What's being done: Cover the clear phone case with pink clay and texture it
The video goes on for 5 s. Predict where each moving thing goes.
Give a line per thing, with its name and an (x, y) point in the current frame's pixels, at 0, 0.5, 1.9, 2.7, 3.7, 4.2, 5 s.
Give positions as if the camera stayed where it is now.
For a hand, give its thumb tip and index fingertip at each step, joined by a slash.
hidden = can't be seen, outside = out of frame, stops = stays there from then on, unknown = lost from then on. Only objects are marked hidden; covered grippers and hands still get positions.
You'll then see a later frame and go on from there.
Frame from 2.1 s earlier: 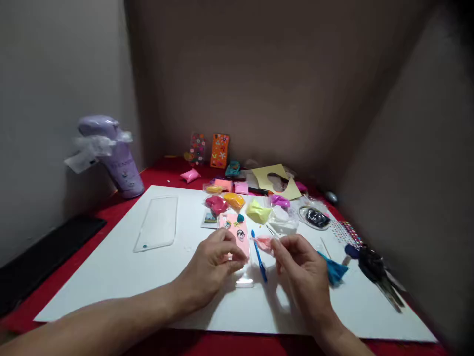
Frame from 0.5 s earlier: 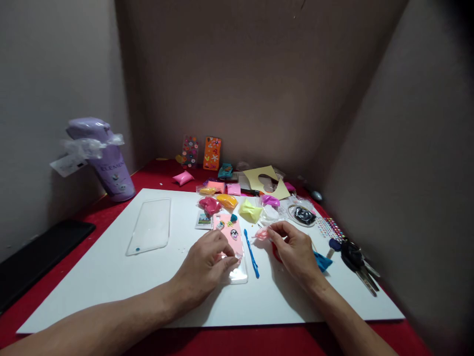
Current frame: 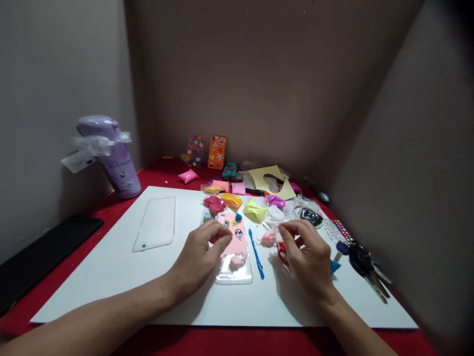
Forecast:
clear phone case decorated with pink clay and charms: (234, 246) (234, 246) (243, 240) (236, 241) (229, 245) stops
small lump of pink clay: (237, 261) (237, 261) (245, 253) (240, 252) (235, 255) (231, 255) (229, 256)
left hand: (229, 235)/(231, 244) (213, 231)/(214, 225) (241, 242)/(251, 225) (240, 242)/(245, 227) (240, 241)/(245, 240) (234, 230)/(238, 231) (230, 238)/(224, 222)
right hand: (282, 229)/(281, 231) (260, 263)/(250, 253) (251, 253)/(249, 247) (258, 251)/(258, 247) (258, 253)/(256, 259) stops

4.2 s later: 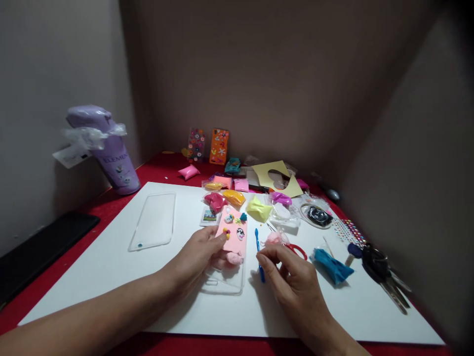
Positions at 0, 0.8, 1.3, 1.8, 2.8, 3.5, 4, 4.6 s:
left hand: (236, 231)/(241, 232) (232, 240)/(226, 221) (228, 243)/(225, 221) (230, 242)/(228, 226) (228, 245)/(232, 236) (231, 249)/(238, 241) (235, 253)/(240, 244) (240, 264)/(239, 267)
right hand: (262, 257)/(260, 264) (261, 260)/(260, 263) (261, 260)/(262, 265) (262, 260)/(262, 265) (261, 259)/(262, 265) (260, 261)/(260, 267) (260, 261)/(259, 267) (256, 268)/(254, 274)

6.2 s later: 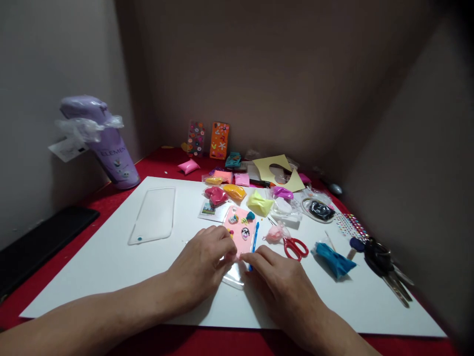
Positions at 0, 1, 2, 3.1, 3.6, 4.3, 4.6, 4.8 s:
right hand: (253, 269)/(242, 267) (254, 270)/(244, 268) (254, 270)/(243, 266) (252, 270)/(235, 259) (255, 267)/(242, 257) (254, 265)/(245, 264) (251, 269)/(240, 259) (253, 266)/(240, 251)

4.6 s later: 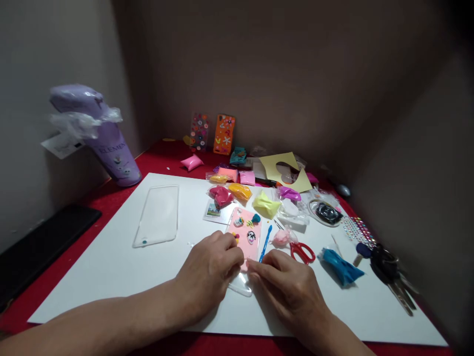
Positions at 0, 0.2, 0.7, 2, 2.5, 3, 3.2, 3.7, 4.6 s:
left hand: (234, 262)/(236, 271) (237, 261)/(237, 271) (237, 261)/(236, 272) (239, 259)/(237, 272) (237, 261)/(236, 273) (237, 262)/(234, 274) (237, 263)/(232, 278) stops
right hand: (259, 277)/(247, 266) (261, 274)/(247, 258) (255, 275)/(244, 261) (261, 272)/(250, 257) (260, 275)/(247, 263) (255, 281)/(247, 267) (249, 283)/(246, 271) (254, 283)/(249, 270) (258, 279)/(256, 275)

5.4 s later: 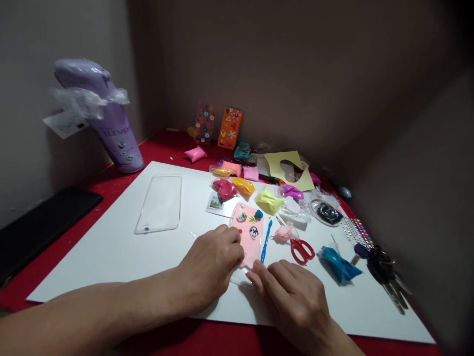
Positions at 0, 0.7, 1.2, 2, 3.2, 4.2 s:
clear phone case decorated with pink clay and charms: (244, 243) (245, 243) (244, 243) (245, 243) (245, 249) (261, 243)
small lump of pink clay: (248, 264) (248, 262) (249, 263) (249, 263) (243, 266) (256, 258)
left hand: (240, 256)/(233, 271) (239, 256)/(234, 270) (239, 257)/(233, 270) (238, 257)/(232, 271) (234, 236)/(233, 230) (259, 247)/(268, 250)
right hand: (256, 275)/(254, 268) (255, 274)/(253, 263) (256, 270)/(256, 263) (256, 273)/(256, 264) (253, 276)/(248, 265) (269, 274)/(264, 260)

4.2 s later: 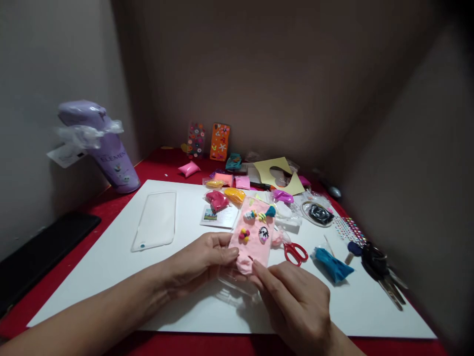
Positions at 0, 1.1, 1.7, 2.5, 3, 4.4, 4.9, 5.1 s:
small lump of pink clay: (244, 264) (243, 266) (240, 269) (238, 266) (236, 270) (237, 267) (237, 269) (241, 268)
left hand: (245, 253)/(254, 256) (245, 255)/(248, 264) (246, 248)/(246, 271) (244, 241)/(241, 263) (247, 245)/(249, 266) (244, 241)/(245, 261) (247, 244)/(249, 266) (245, 241)/(244, 263)
right hand: (259, 280)/(253, 265) (255, 280)/(249, 265) (241, 297)/(240, 272) (246, 287)/(241, 265) (238, 294)/(236, 269) (241, 288)/(242, 266) (235, 292)/(236, 266) (240, 296)/(240, 274)

